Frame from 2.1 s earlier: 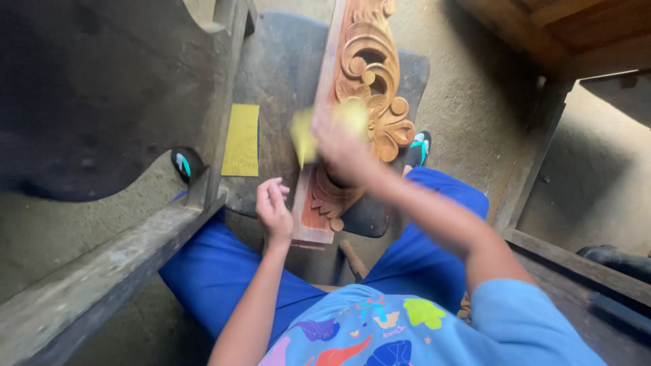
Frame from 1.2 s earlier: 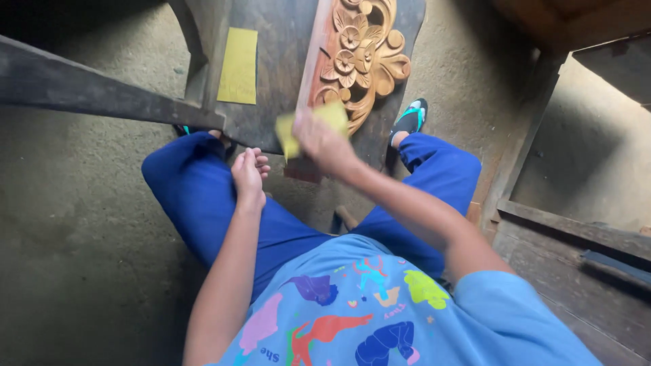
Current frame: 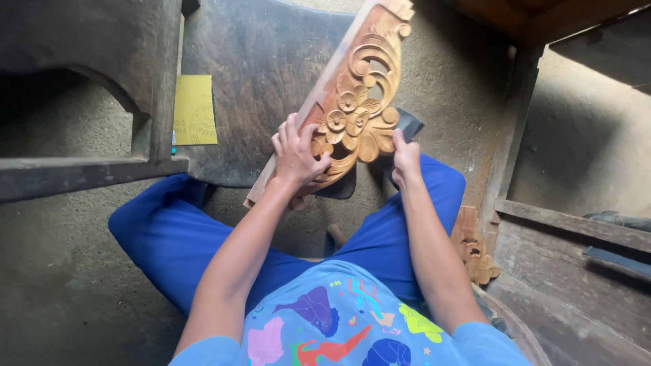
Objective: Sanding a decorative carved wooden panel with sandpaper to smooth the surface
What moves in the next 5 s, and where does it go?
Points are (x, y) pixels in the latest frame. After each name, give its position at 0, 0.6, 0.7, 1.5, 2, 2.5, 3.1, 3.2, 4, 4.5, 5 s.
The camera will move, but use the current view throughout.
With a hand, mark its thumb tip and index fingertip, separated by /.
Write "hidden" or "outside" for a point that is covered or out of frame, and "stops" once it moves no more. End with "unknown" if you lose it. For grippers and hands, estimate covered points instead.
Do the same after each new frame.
carved wooden panel: (342, 110) (334, 119) (328, 119) (331, 144) (329, 146) (326, 142) (306, 128) (299, 124) stops
folded sandpaper piece: (405, 127) (351, 191) (341, 193) (364, 203) (350, 208) (361, 217) (471, 153) (461, 150) (430, 126) (429, 136) (422, 158)
flat yellow sandpaper sheet: (194, 110) (194, 110) (194, 110) (199, 109) (263, 33) (264, 22) stops
left hand: (327, 157)/(314, 129) (317, 95)/(308, 87) (309, 94)/(302, 85) (173, 59)/(182, 87) outside/(214, 3) (329, 213)/(334, 164) (278, 173)/(295, 165) (279, 183)/(285, 161) (320, 127)/(304, 93) stops
right hand: (395, 124)/(397, 131) (352, 177)/(351, 176) (341, 178)/(344, 174) (359, 193)/(361, 187) (350, 193)/(351, 190) (362, 204)/(364, 208) (469, 158)/(471, 159) (462, 152)/(472, 144) (410, 134)/(414, 112) (420, 138)/(413, 122) (410, 165)/(406, 146)

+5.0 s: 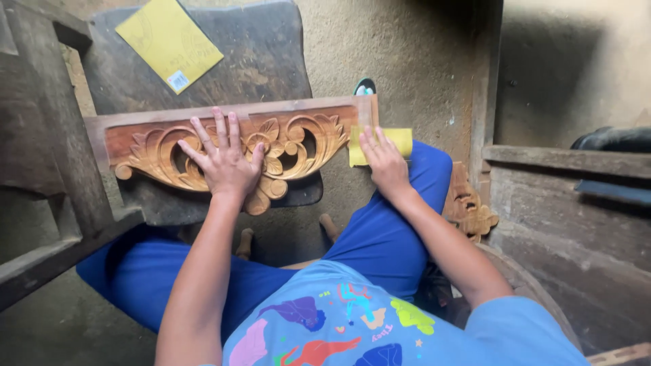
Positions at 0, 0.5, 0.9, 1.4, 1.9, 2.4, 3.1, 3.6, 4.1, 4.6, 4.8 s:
carved wooden panel: (247, 140) (247, 140) (245, 140) (244, 142) (244, 142) (245, 142) (240, 143) (240, 144) (238, 146) (238, 146) (223, 156)
folded sandpaper piece: (381, 144) (382, 117) (380, 144) (380, 128) (386, 137) (349, 107) (277, 119) (291, 112) (362, 110) (286, 115) (238, 120)
left hand: (261, 146)/(232, 114) (262, 146)/(232, 113) (260, 145)/(231, 113) (260, 148)/(230, 116) (261, 147)/(229, 114) (260, 146)/(229, 115) (232, 141)/(221, 120) (189, 160)/(168, 140) (186, 161)/(164, 141) (187, 164)/(165, 144) (183, 165)/(163, 144)
right hand: (371, 154)/(360, 136) (365, 140)/(360, 106) (369, 151)/(359, 136) (374, 133)/(362, 116) (378, 142)/(366, 127) (337, 123)/(329, 100) (277, 140)/(253, 113) (286, 138)/(275, 109) (353, 132)/(345, 99) (277, 139)/(267, 125) (239, 146)/(217, 119)

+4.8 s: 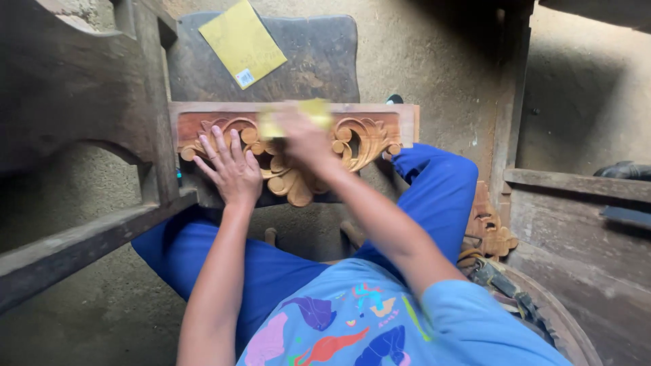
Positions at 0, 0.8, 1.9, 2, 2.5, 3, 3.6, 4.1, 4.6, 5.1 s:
carved wooden panel: (285, 147) (288, 143) (304, 155) (304, 155) (302, 146) (288, 136) (286, 131) stops
folded sandpaper piece: (294, 119) (319, 115) (370, 225) (368, 226) (405, 170) (384, 142) (386, 129) (375, 116) (370, 112) (378, 166)
left hand: (248, 152)/(234, 131) (247, 150)/(224, 132) (370, 230)/(363, 217) (366, 226)/(359, 216) (305, 176)/(294, 169) (324, 102)/(318, 98) stops
right hand: (291, 143)/(277, 116) (303, 144)/(302, 108) (367, 208)/(368, 204) (368, 210)/(367, 206) (409, 144)/(410, 149) (375, 128)/(387, 134) (374, 126)/(384, 128) (365, 119)/(374, 117) (362, 117)/(372, 114) (376, 147)/(387, 155)

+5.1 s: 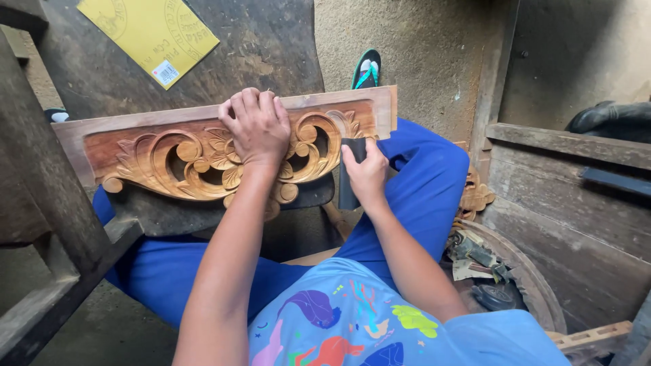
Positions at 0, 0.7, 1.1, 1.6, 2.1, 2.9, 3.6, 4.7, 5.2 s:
carved wooden panel: (234, 145) (232, 149) (233, 151) (234, 148) (234, 146) (255, 158) (246, 154) stops
folded sandpaper piece: (350, 171) (339, 190) (341, 183) (342, 203) (340, 195) (381, 161) (361, 165) (368, 145) (365, 107)
left hand: (275, 100)/(271, 102) (276, 103)/(270, 105) (277, 106)/(272, 106) (277, 103)/(271, 104) (276, 103)/(272, 102) (310, 109)/(285, 103) stops
right hand: (346, 148)/(359, 156) (341, 161)/(352, 169) (345, 156)/(357, 165) (346, 177)/(358, 187) (340, 168)/(349, 170) (383, 130)/(388, 135) (362, 135)/(373, 137) (363, 114)/(373, 117) (354, 106)/(358, 103)

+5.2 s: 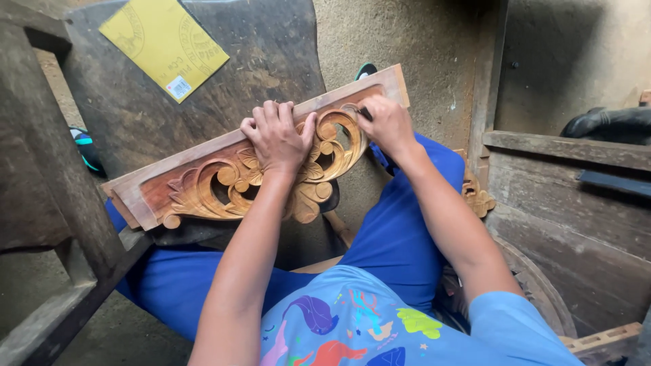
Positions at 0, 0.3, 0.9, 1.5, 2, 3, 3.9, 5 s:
folded sandpaper piece: (366, 115) (360, 108) (367, 105) (360, 101) (380, 159) (377, 136) (380, 139) (373, 133)
right hand: (356, 114)/(360, 111) (351, 109)/(353, 104) (355, 110)/(364, 103) (347, 107)/(353, 99) (371, 138)/(380, 136) (364, 107)/(374, 103) (366, 114)/(373, 107) (367, 102)/(375, 99)

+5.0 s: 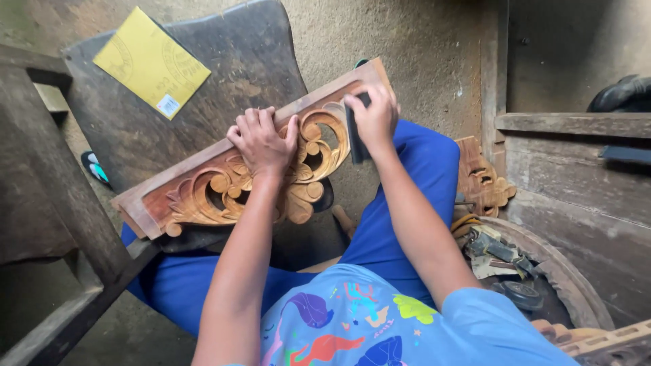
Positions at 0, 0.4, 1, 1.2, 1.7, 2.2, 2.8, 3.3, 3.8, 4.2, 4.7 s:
carved wooden panel: (245, 167) (245, 166) (249, 164) (249, 163) (248, 163) (248, 162) (249, 162) (248, 164) (247, 165) (247, 165) (266, 162)
folded sandpaper piece: (356, 129) (360, 156) (364, 144) (358, 162) (369, 147) (371, 137) (370, 140) (362, 157) (353, 162) (344, 185) (348, 172)
left hand: (294, 118)/(272, 114) (295, 119)/(273, 113) (296, 117)/(274, 113) (296, 117)/(274, 112) (295, 117)/(273, 111) (298, 117)/(275, 111) (295, 116)/(275, 112) (297, 118)/(274, 113) (296, 118)/(274, 113) (296, 120)/(274, 113) (245, 154)/(220, 137)
right hand: (346, 98)/(354, 95) (354, 129)/(365, 130) (360, 116)/(371, 119) (351, 135)/(364, 136) (372, 114)/(381, 116) (376, 109)/(386, 112) (377, 112)/(385, 114) (365, 129)/(374, 132) (351, 139)/(360, 142) (335, 162)/(345, 162) (349, 147)/(357, 146)

